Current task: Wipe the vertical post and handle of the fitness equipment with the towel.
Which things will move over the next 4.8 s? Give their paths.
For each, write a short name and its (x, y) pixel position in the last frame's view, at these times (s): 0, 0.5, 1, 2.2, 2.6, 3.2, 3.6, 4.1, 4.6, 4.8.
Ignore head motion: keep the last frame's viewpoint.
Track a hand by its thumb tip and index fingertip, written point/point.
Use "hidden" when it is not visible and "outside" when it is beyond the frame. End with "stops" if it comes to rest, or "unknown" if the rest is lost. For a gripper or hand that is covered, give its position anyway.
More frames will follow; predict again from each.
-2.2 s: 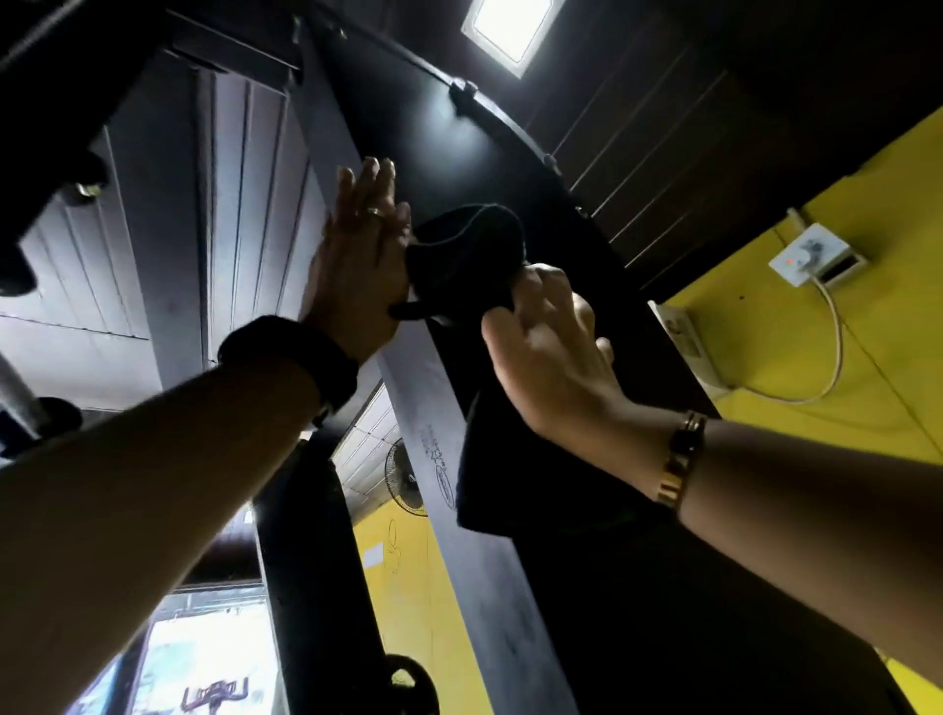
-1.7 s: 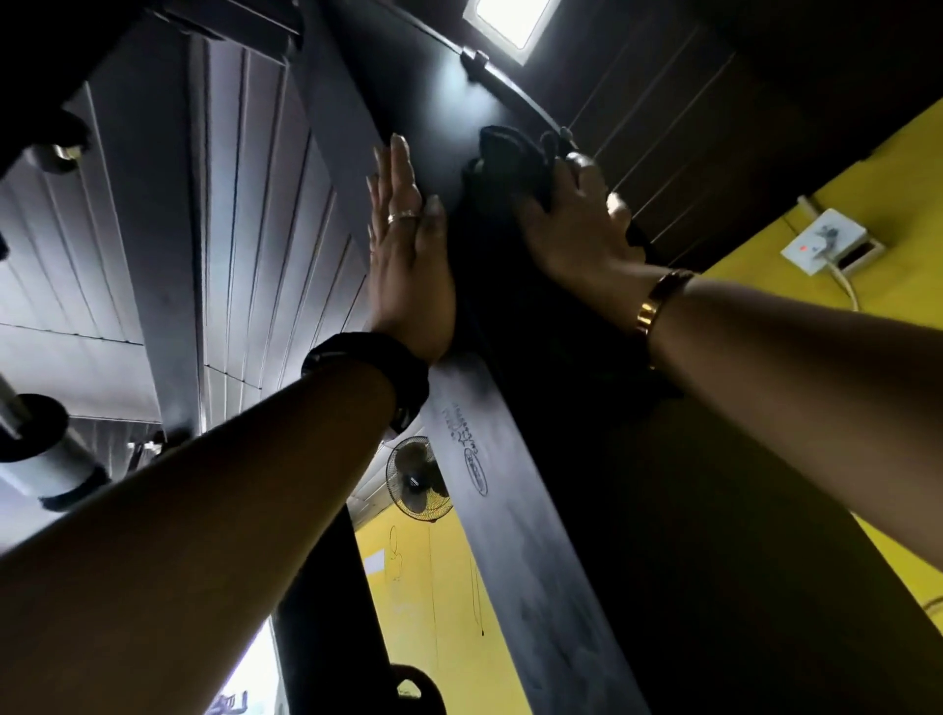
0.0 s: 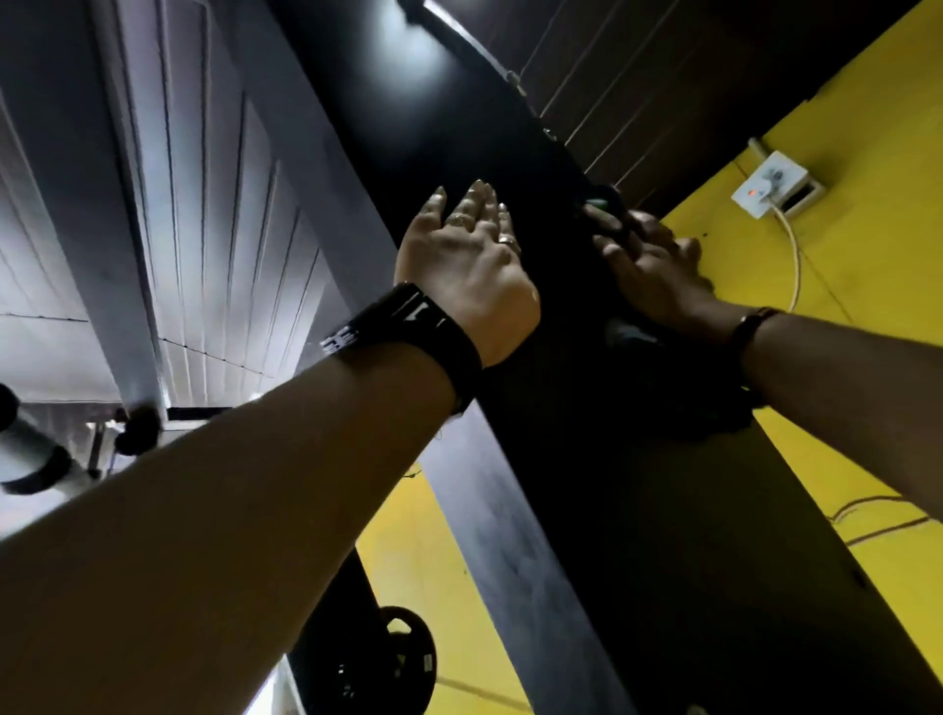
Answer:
dark towel with green trim: hidden (661, 388) (658, 375) (566, 407) (715, 396) (664, 504) (626, 489) (745, 449) (670, 594) (702, 537)

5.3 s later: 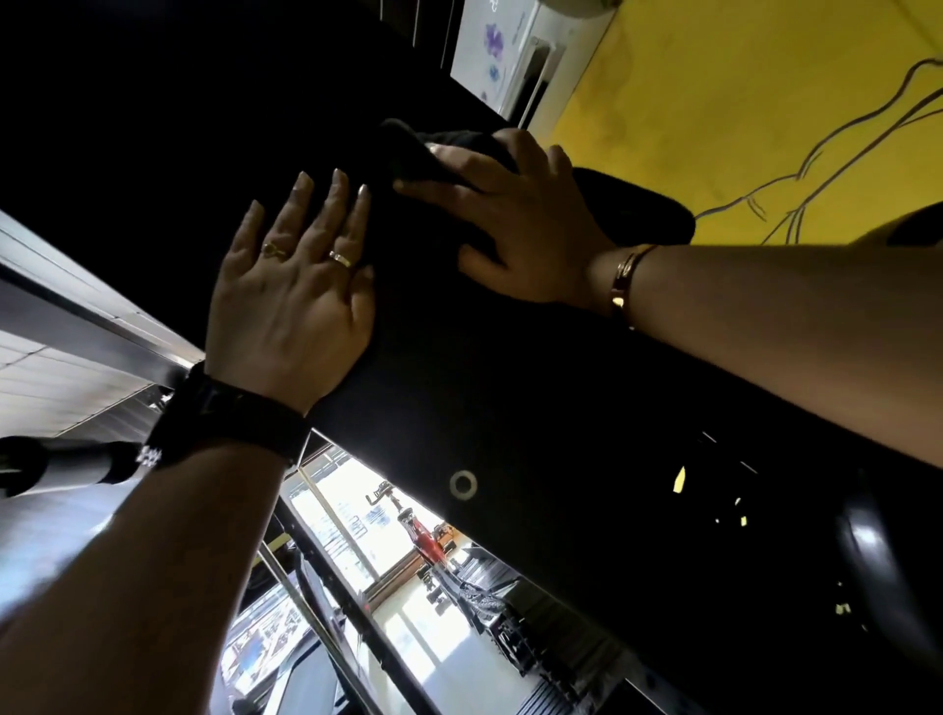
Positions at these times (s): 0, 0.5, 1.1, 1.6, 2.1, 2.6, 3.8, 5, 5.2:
dark towel with green trim: (486, 199) (489, 207) (575, 227) (590, 185) (523, 363) (495, 372) (531, 469) (512, 263) (497, 256)
left hand: (362, 259)/(352, 177) (395, 266)/(347, 182) (398, 265)/(349, 185) (398, 262)/(349, 182) (399, 268)/(354, 189) (403, 265)/(363, 181) (407, 270)/(367, 187) (403, 274)/(373, 200) (401, 270)/(371, 195)
right hand: (449, 241)/(409, 169) (466, 263)/(419, 190) (523, 256)/(520, 182) (544, 198)/(554, 129) (526, 445)/(469, 378) (494, 444)/(434, 377) (512, 540)/(481, 467) (458, 292)/(457, 206) (481, 322)/(450, 245)

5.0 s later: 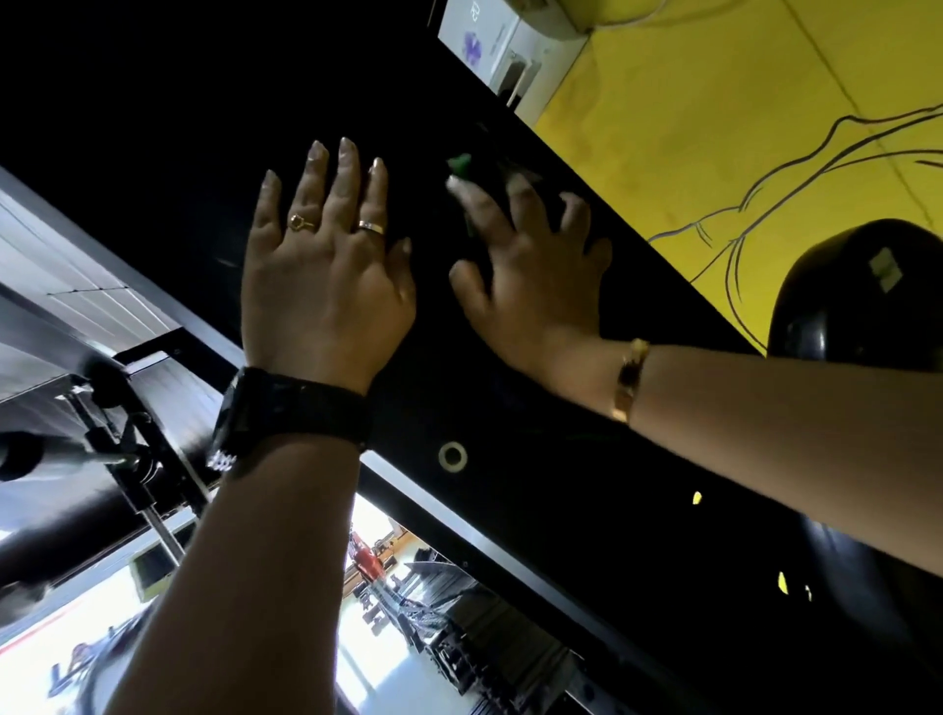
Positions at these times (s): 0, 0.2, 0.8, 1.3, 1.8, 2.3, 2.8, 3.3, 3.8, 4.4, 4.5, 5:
dark towel with green trim: (508, 236) (494, 227) (564, 273) (639, 256) (657, 276) (621, 396) (594, 416) (675, 495) (761, 652) outside outside outside
left hand: (398, 233)/(369, 154) (398, 227)/(368, 149) (471, 300)/(441, 217) (481, 317)/(447, 234) (503, 338)/(477, 260) (514, 350)/(492, 275) (523, 351)/(498, 275) (526, 362)/(501, 283) (539, 373)/(503, 294) (625, 467)/(599, 382) (625, 475)/(593, 394) (661, 534)/(619, 445)
right hand: (453, 259)/(455, 174) (474, 294)/(444, 214) (520, 308)/(518, 225) (603, 261)/(628, 209) (628, 281)/(654, 224) (579, 456)/(576, 363) (548, 476)/(549, 390) (651, 474)/(664, 396) (725, 638)/(730, 555) outside/(750, 659) (791, 706)/(778, 645) outside/(783, 682)

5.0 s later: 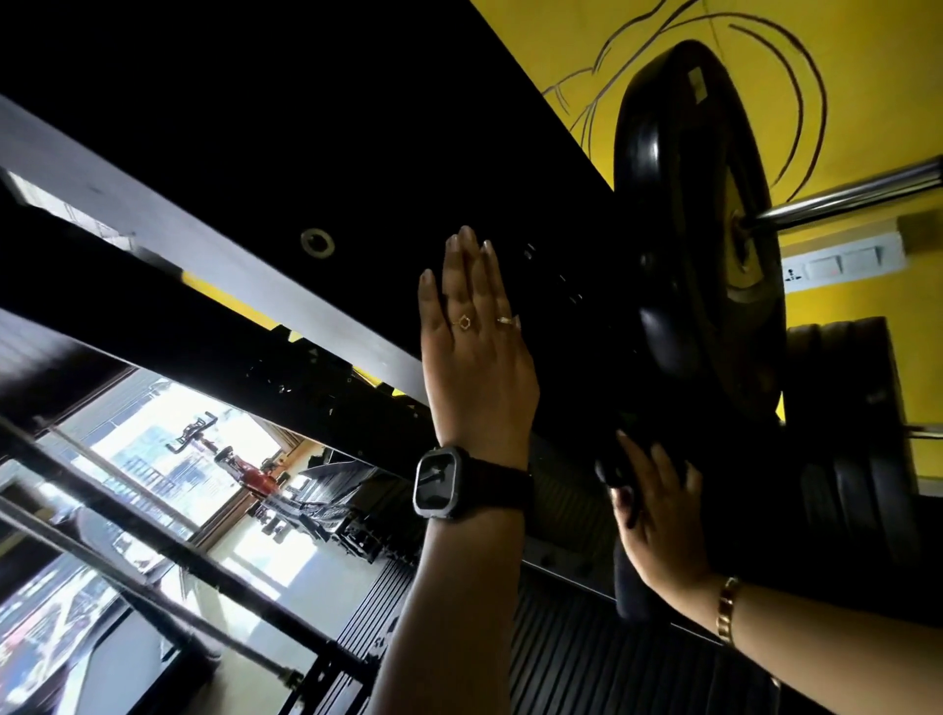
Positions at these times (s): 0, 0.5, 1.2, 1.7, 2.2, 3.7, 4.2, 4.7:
dark towel with green trim: (631, 509) (594, 495) (652, 534) (682, 543) (734, 533) (729, 472) (719, 439) (699, 441)
left hand: (522, 308)/(486, 243) (529, 323)/(491, 260) (577, 363)/(533, 308) (628, 422)/(596, 378) (661, 450)/(623, 416) (676, 454)/(653, 436) (694, 452)/(670, 428) (696, 459)/(672, 426)
right hand: (614, 464)/(610, 433) (582, 460)/(579, 399) (634, 492)/(621, 454) (654, 462)/(644, 429) (704, 470)/(700, 462) (716, 477)/(712, 429) (717, 454)/(699, 408) (703, 462)/(679, 424)

